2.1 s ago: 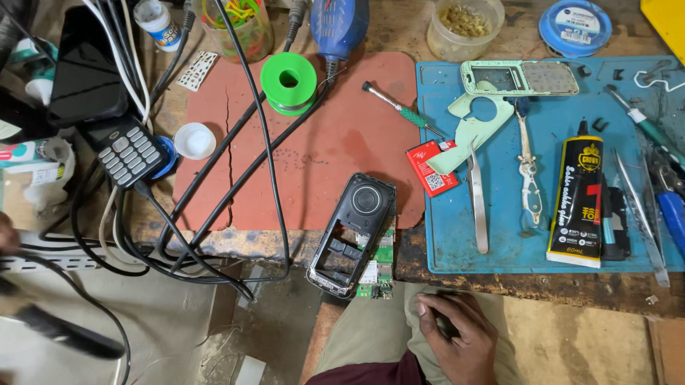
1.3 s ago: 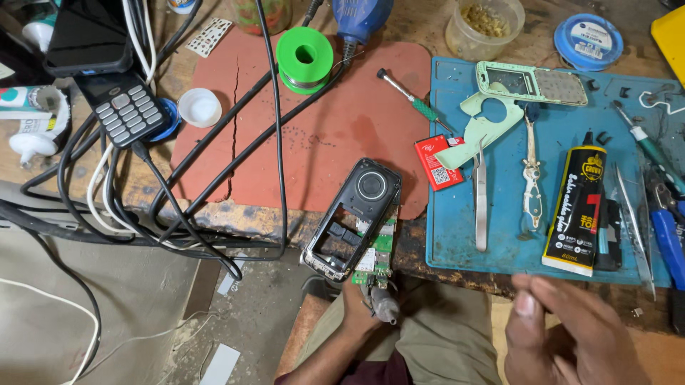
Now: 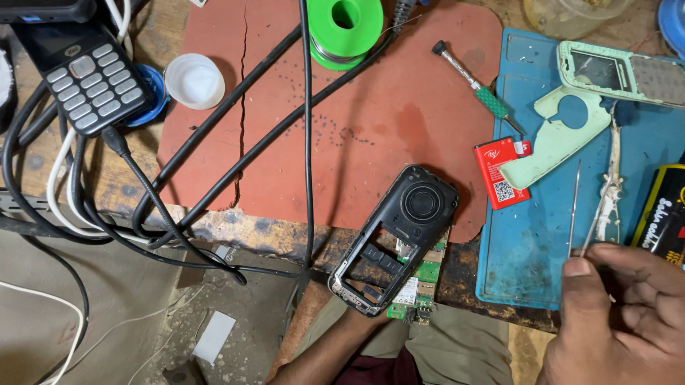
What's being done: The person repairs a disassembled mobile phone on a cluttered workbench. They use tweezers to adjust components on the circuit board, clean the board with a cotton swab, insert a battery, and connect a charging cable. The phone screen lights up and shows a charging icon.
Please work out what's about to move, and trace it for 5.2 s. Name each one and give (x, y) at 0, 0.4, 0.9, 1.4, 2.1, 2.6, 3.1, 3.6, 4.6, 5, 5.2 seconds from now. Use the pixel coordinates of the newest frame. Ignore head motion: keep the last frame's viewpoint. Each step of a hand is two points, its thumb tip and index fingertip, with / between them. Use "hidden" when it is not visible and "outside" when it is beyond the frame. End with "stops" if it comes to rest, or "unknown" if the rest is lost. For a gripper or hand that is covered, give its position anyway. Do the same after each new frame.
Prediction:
curved metal tweezers: (580, 241) (653, 289) (638, 294) (621, 293) (608, 330) (575, 310) (551, 312) (556, 321) (562, 324) (570, 327) (544, 368)
hot air rework gun: hidden hidden hidden hidden hidden (366, 282) (344, 270) (350, 278) (350, 277) (357, 268) (362, 272)
left hand: (419, 282)/(416, 259) (420, 283)/(417, 262) (415, 284)/(412, 265) (406, 286)/(402, 269) (395, 283)/(390, 255) (391, 276)/(382, 260) (375, 265)/(372, 258) (389, 271)/(389, 252) (386, 269)/(385, 254) (388, 269)/(371, 248) (395, 270)/(382, 251)
right hand: (579, 271)/(597, 265) (660, 304)/(650, 297) (556, 272)/(605, 269) (638, 310)/(626, 286) (591, 334)/(587, 282) (537, 302)/(567, 278) (515, 301)/(555, 285) (523, 314)/(568, 300) (535, 319)/(572, 307) (529, 312)/(562, 303) (505, 350)/(528, 341)

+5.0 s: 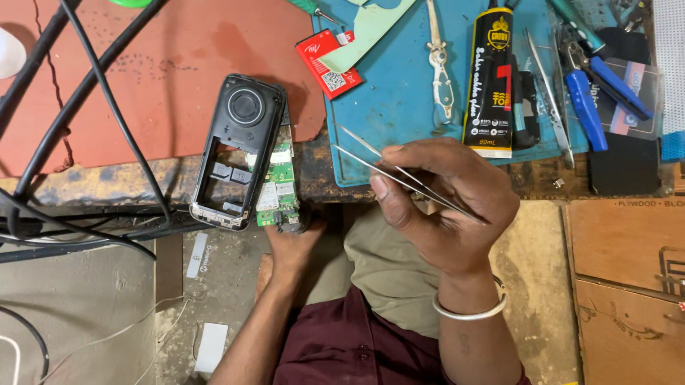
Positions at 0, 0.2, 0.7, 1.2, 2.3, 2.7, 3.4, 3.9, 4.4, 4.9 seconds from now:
curved metal tweezers: (412, 183) (397, 225) (392, 227) (409, 220) (351, 255) (343, 242) (362, 231) (358, 232) (361, 231) (374, 215)
hot air rework gun: (292, 224) (297, 225) (302, 223) (305, 224) (309, 225) (305, 219) (308, 217) (311, 218) stops
left hand: (323, 216)/(301, 201) (327, 214)/(311, 200) (327, 211)/(314, 195) (328, 214)/(316, 197) (333, 216)/(320, 200) (331, 212)/(315, 192) (332, 209)/(316, 187) (337, 206)/(320, 186) stops
right hand: (377, 182)/(394, 161) (365, 222)/(372, 203) (360, 231)/(369, 212) (381, 226)/(380, 204) (309, 253)/(323, 237) (304, 245)/(317, 223) (318, 226)/(336, 207) (316, 224)/(334, 206) (319, 223)/(339, 205) (329, 207)/(352, 193)

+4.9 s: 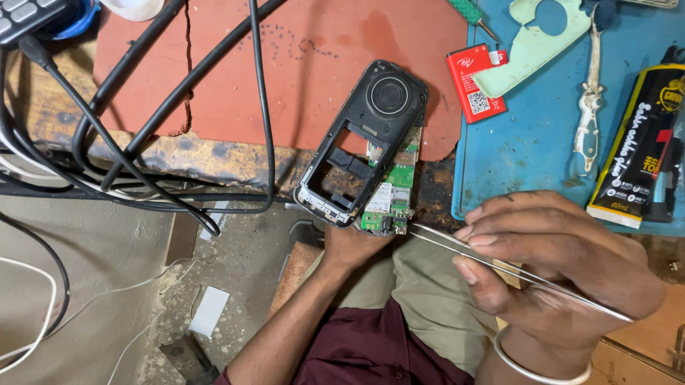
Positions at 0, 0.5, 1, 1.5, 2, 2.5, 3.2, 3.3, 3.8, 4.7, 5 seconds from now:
curved metal tweezers: (519, 273) (533, 264) (519, 265) (514, 268) (504, 261) (500, 266) (494, 271) (494, 271) (494, 271) (496, 276) (485, 278)
left hand: (401, 223)/(387, 195) (400, 236)/(389, 207) (394, 237)/(388, 213) (396, 238)/(390, 218) (393, 237)/(387, 217) (393, 240)/(386, 219) (392, 238)/(388, 220) (393, 238)/(388, 221) (392, 240)/(386, 220) (394, 243)/(390, 222) (394, 240)/(392, 220)
right hand: (459, 249)/(490, 240) (470, 247)/(497, 230) (474, 265)/(492, 233) (468, 259)/(480, 233) (457, 245)/(470, 227) (451, 251)/(463, 231) (454, 260)/(470, 240) (454, 259)/(469, 237) (456, 258)/(466, 238) (463, 262)/(480, 247) (463, 278)/(466, 253)

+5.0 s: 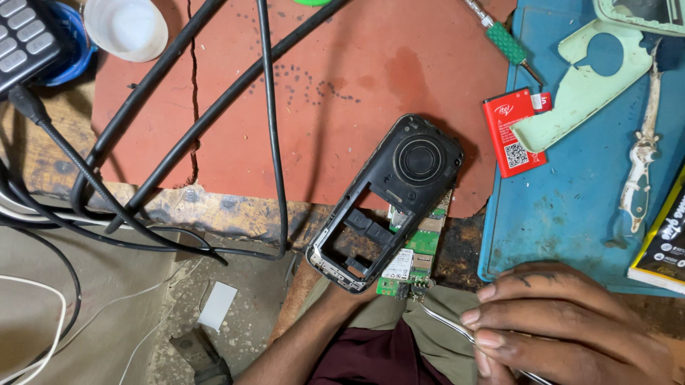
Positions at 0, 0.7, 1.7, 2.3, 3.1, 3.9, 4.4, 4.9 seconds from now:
curved metal tweezers: (506, 358) (497, 351) (497, 353) (473, 343) (476, 339) (507, 354) (532, 360) (518, 359)
left hand: (404, 265)/(403, 243) (402, 259)/(401, 246) (398, 257)/(397, 251) (403, 260)/(400, 245) (406, 279)/(405, 251) (413, 273)/(405, 244) (417, 271)/(406, 237) (421, 270)/(411, 235)
right hand: (481, 348)/(487, 331) (471, 349)/(473, 325) (476, 349)/(474, 326) (487, 360)/(480, 335) (493, 363)/(483, 333) (478, 329)/(499, 327) (493, 325)/(510, 323) (476, 326)/(496, 326)

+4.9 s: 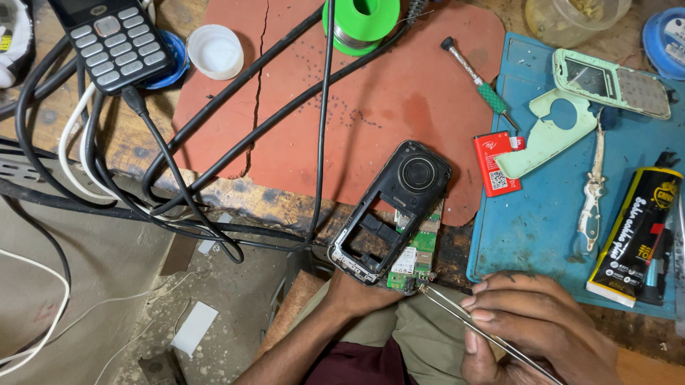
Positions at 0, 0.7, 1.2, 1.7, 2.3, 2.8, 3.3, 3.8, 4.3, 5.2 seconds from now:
curved metal tweezers: (497, 338) (521, 330) (521, 330) (519, 331) (508, 334) (513, 337) (507, 338) (508, 338) (504, 338) (493, 340)
hot air rework gun: hidden hidden hidden hidden hidden hidden hidden hidden (346, 301) (291, 321)
left hand: (413, 285)/(405, 253) (409, 289)/(399, 249) (409, 291)/(399, 248) (409, 292)/(398, 247) (406, 293)/(398, 256) (406, 294)/(397, 257) (406, 292)/(398, 256) (406, 292)/(399, 259) (394, 299)/(387, 264) (391, 294)/(382, 294)
right hand: (463, 313)/(480, 310) (483, 316)/(491, 300) (481, 320)/(490, 300) (478, 321)/(483, 301) (476, 328)/(478, 304) (483, 328)/(489, 308) (472, 323)/(480, 307) (470, 322)/(481, 308) stops

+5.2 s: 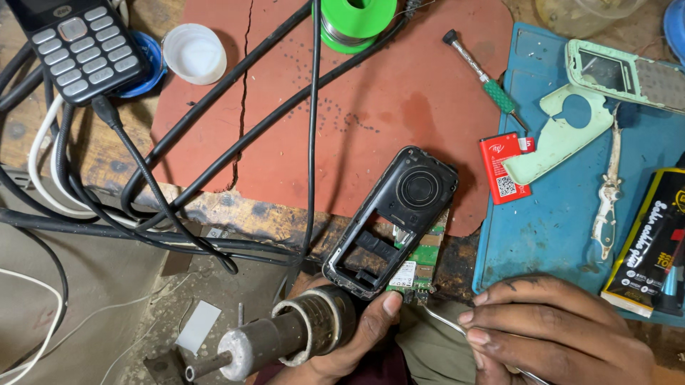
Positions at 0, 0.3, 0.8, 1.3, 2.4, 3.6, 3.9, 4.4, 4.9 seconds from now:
curved metal tweezers: (499, 358) (498, 358) (498, 356) (497, 356) (454, 331) stops
left hand: (391, 303)/(381, 302) (391, 303)/(380, 305) (393, 304)/(383, 301) (392, 302)/(382, 297) (381, 287)/(372, 279) (373, 283)/(363, 270) (377, 287)/(367, 273) (379, 290)/(369, 274) (382, 295)/(370, 278)
right hand: (472, 341)/(483, 329) (464, 336)/(480, 329) (462, 337)/(476, 330) (466, 338)/(480, 329) (476, 355)/(473, 335) (460, 338)/(471, 331) (465, 346)/(472, 334) (483, 359)/(474, 336) (457, 337)/(465, 328)

